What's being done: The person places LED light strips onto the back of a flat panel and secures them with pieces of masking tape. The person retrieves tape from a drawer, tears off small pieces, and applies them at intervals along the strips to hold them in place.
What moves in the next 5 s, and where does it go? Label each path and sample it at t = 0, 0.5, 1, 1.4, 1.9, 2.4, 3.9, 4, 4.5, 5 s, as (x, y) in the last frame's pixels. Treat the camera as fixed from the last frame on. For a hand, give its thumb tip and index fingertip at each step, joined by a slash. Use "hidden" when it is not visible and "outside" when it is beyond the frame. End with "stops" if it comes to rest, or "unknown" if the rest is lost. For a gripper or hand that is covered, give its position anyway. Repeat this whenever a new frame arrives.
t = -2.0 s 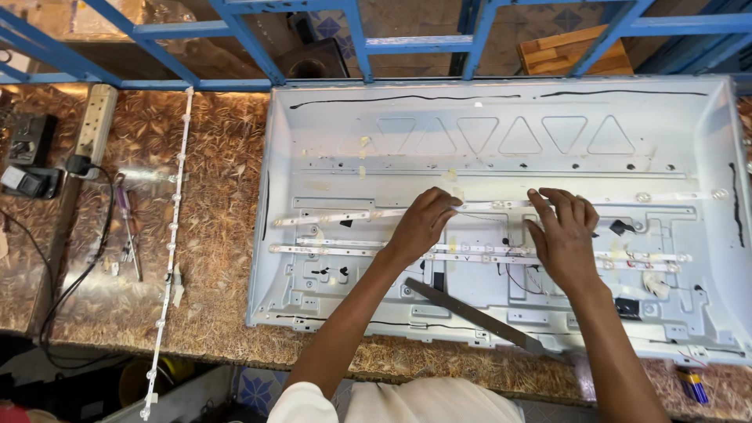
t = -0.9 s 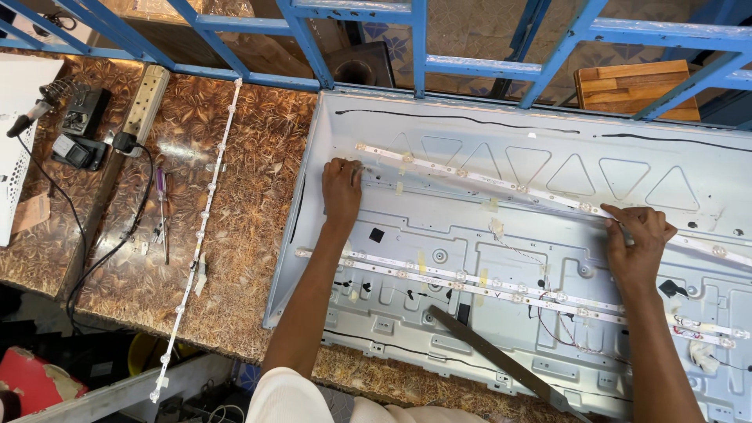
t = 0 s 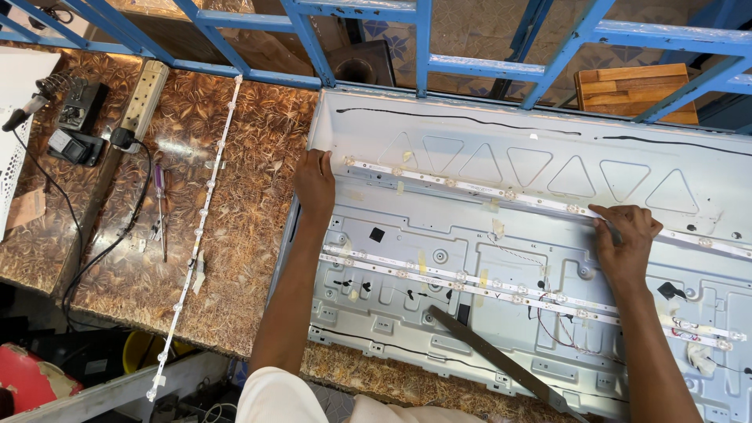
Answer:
white LED light strip: (552, 204) (551, 197) (552, 197) (546, 195) (549, 194) (534, 194) (541, 193) stops
left hand: (326, 152)/(325, 158) (353, 175)/(352, 161) (358, 176)/(358, 167) (368, 178)/(366, 171) (371, 176)/(370, 170) (347, 172)/(338, 157) (344, 171)/(334, 157) (343, 171)/(333, 156) (343, 178)/(350, 165) (347, 180)/(351, 165)
right hand: (599, 219)/(592, 207) (588, 207)/(575, 195) (594, 207)/(579, 198) (620, 205)/(617, 197) outside outside outside outside outside outside

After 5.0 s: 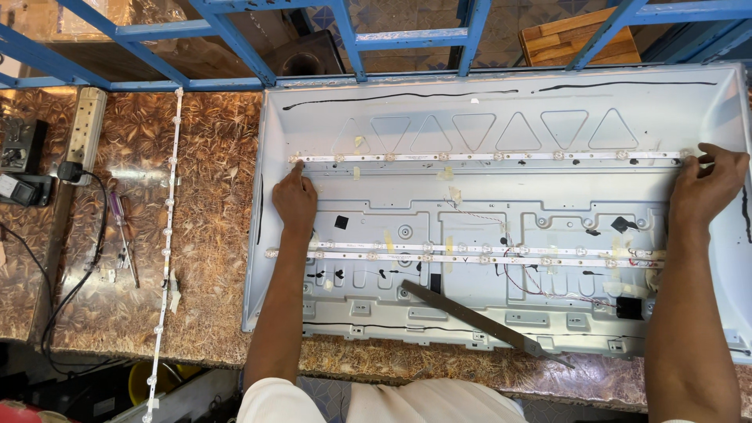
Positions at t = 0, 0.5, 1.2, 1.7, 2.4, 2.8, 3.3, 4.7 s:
white LED light strip: (491, 156) (473, 158) (475, 160) (476, 159) (476, 156) (476, 154) (475, 154) (485, 152)
left hand: (299, 177)/(300, 161) (300, 178)/(304, 162) (302, 179)/(304, 166) (301, 180)/(303, 167) (303, 178)/(306, 163) (303, 176)/(305, 162) (303, 176)/(304, 162) (352, 186)/(348, 157)
right hand: (698, 157)/(703, 145) outside (699, 157)/(704, 149) (706, 158)/(704, 153) (695, 150)/(696, 146) (693, 147)/(695, 141) (690, 147)/(696, 145) (667, 146)/(694, 149)

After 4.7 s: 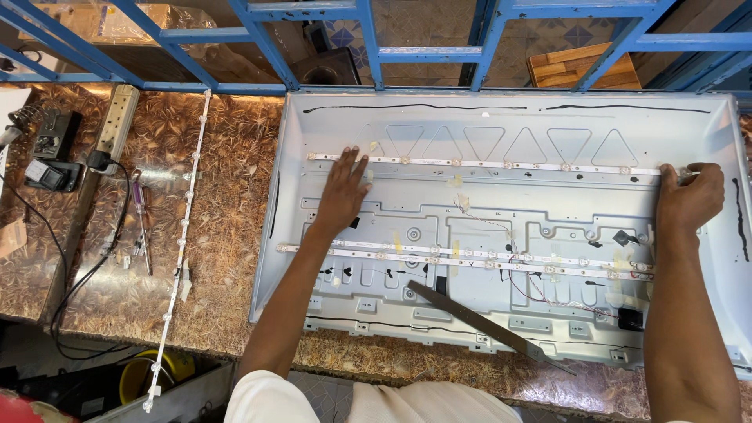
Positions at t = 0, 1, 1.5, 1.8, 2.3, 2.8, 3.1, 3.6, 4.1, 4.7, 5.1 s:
white LED light strip: (493, 165) (482, 148) stops
left hand: (367, 184)/(365, 157) (391, 197)/(382, 164) (351, 299)/(340, 271) (286, 421)/(279, 400) outside outside outside (353, 383)/(354, 379) (397, 339)/(393, 340) (394, 369)/(389, 371) (396, 374)/(390, 375)
right hand: (667, 165)/(693, 168) (683, 161)/(699, 166) unknown

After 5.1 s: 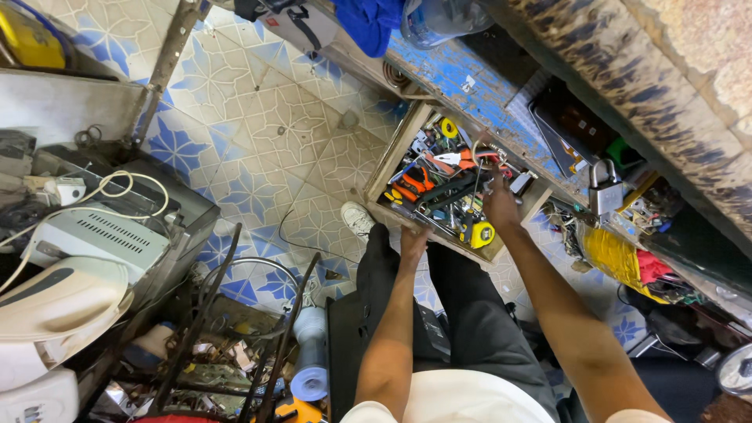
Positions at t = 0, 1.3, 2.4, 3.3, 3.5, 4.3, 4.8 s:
wooden tool drawer: (454, 186) (637, 195) hidden hidden hidden hidden hidden
left hand: (431, 226)/(413, 220) (603, 295)/(605, 283) unknown
right hand: (484, 200)/(494, 169) (691, 359)/(664, 348) unknown

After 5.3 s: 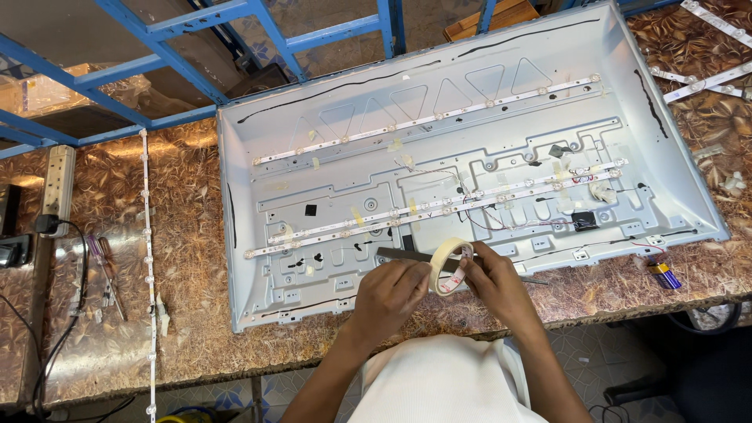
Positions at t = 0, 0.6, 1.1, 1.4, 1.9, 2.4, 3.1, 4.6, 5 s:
roll of masking tape: (450, 266) (438, 279) (437, 263) (422, 262) (411, 260) (395, 273) (396, 270) (377, 252) (377, 252)
small piece of masking tape: hidden hidden hidden hidden hidden hidden hidden (422, 199) (414, 159)
left hand: (423, 273)/(427, 268) (420, 275)/(426, 267) (442, 288)/(449, 272) (441, 284)/(444, 274) (428, 276)/(414, 248) (425, 277)/(424, 268) (429, 278)/(427, 272) (429, 209)/(420, 190) (420, 158)/(416, 156)
right hand: (463, 261)/(454, 261) (452, 272)/(438, 268) (443, 268)/(432, 268) (448, 280)/(444, 243) (452, 268)/(448, 259) (435, 288)/(437, 246) (432, 273)/(433, 270) (430, 211)/(437, 170) (437, 188)/(439, 149)

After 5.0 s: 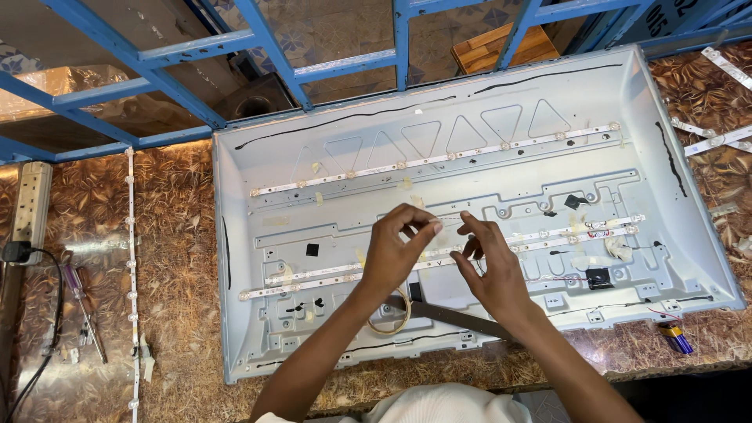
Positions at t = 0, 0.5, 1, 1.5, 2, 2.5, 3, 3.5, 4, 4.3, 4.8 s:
small piece of masking tape: (436, 227) (435, 163) (431, 157) (432, 158) stops
left hand: (443, 226)/(438, 223) (436, 159)/(434, 158) (429, 153)/(429, 148) (432, 155)/(428, 150) (433, 155)/(430, 157) (433, 163)/(431, 157) (433, 168)/(432, 150) (410, 175)/(417, 151) (410, 327)/(403, 319) (401, 328)/(401, 323) (403, 324)/(391, 298)
right hand: (457, 253)/(462, 214) (441, 177)/(437, 170) (438, 167)/(435, 167) (440, 171)/(434, 170) (446, 179)/(431, 168) (448, 180)/(433, 178) (452, 179)/(440, 184) (466, 193)/(441, 183) (427, 309)/(419, 297) (413, 312)/(408, 301) (422, 330)/(427, 331)

